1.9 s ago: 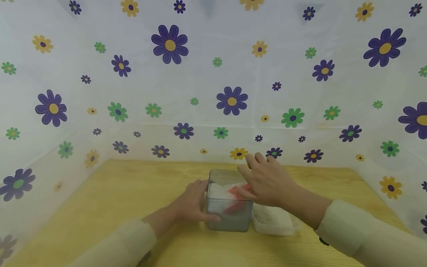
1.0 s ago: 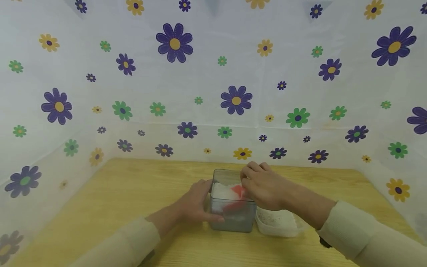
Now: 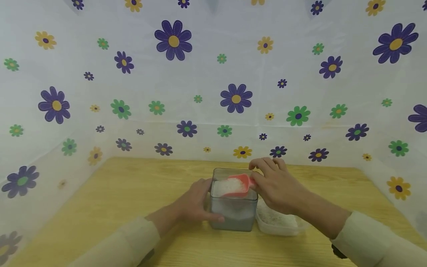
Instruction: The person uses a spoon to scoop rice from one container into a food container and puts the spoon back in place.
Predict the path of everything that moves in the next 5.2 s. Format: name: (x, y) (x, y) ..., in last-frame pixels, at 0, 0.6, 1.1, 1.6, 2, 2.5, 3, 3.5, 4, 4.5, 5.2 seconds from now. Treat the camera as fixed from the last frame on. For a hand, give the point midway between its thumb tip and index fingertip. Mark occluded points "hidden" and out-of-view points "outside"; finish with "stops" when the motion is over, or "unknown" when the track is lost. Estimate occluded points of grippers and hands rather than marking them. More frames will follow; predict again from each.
red plastic scoop: (242, 185) (249, 181) (268, 175) (304, 185) (316, 191) (317, 193) (321, 198) (312, 205) (289, 208) (282, 171) (235, 187)
right hand: (242, 182) (251, 178) (271, 173) (305, 184) (314, 188) (314, 189) (318, 194) (310, 197) (289, 198) (283, 168) (235, 181)

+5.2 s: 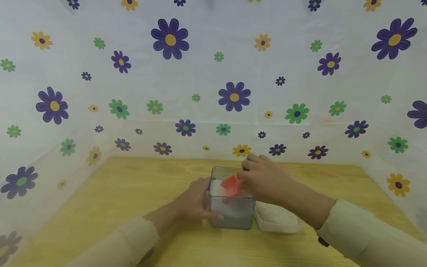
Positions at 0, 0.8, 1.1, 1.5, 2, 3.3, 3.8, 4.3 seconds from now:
right hand: (234, 180) (229, 186) (230, 183) (231, 184) (232, 184) (241, 178) (243, 186) (243, 187)

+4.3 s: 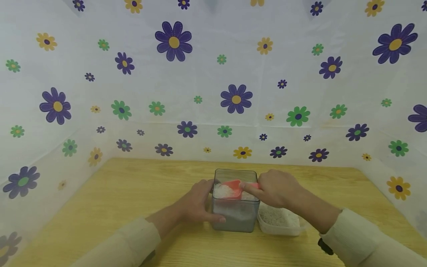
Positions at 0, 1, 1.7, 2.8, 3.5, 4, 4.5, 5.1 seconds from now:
red plastic scoop: (236, 189) (237, 189) (240, 188) (249, 184) (267, 175) (291, 179) (292, 195) (294, 200)
right hand: (245, 189) (245, 189) (253, 189) (264, 189) (280, 180) (301, 183) (300, 193) (295, 201)

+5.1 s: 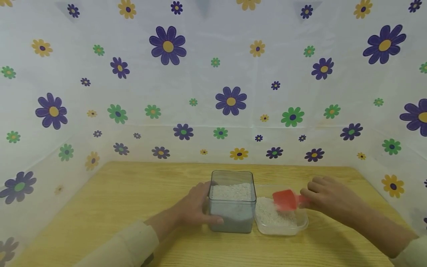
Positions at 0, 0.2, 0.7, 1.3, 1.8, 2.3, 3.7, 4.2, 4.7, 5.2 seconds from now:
red plastic scoop: (289, 200) (288, 201) (284, 197) (274, 209) (281, 188) (264, 171) (233, 201) stops
right hand: (290, 200) (288, 202) (284, 199) (276, 208) (283, 190) (266, 168) (234, 191) (228, 194) (229, 193) (232, 191)

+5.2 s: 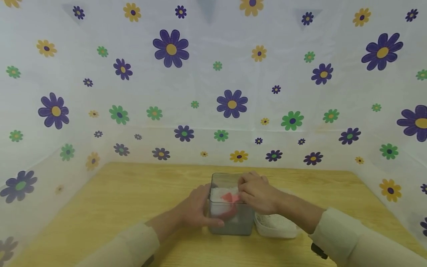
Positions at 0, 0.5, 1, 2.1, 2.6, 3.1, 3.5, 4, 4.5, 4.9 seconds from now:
red plastic scoop: (231, 201) (231, 198) (232, 196) (233, 195) (233, 193) (234, 191) (236, 190) (241, 184) (260, 173) (287, 177)
right hand: (232, 193) (234, 190) (235, 189) (232, 193) (234, 190) (235, 185) (237, 184) (243, 181) (264, 171) (289, 176)

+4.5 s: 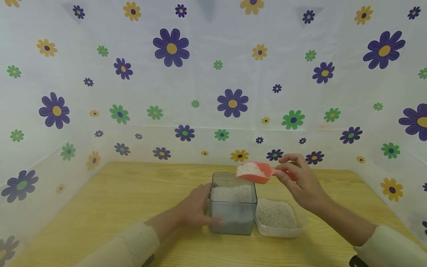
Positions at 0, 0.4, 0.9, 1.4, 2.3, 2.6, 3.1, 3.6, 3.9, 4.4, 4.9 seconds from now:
red plastic scoop: (261, 173) (288, 177) (303, 197) (302, 202) (286, 210) (284, 206) (287, 202) (289, 200) (291, 201) (291, 201) (290, 185)
right hand: (264, 171) (290, 176) (302, 194) (300, 199) (285, 207) (282, 206) (284, 205) (289, 202) (289, 202) (290, 201) (289, 189)

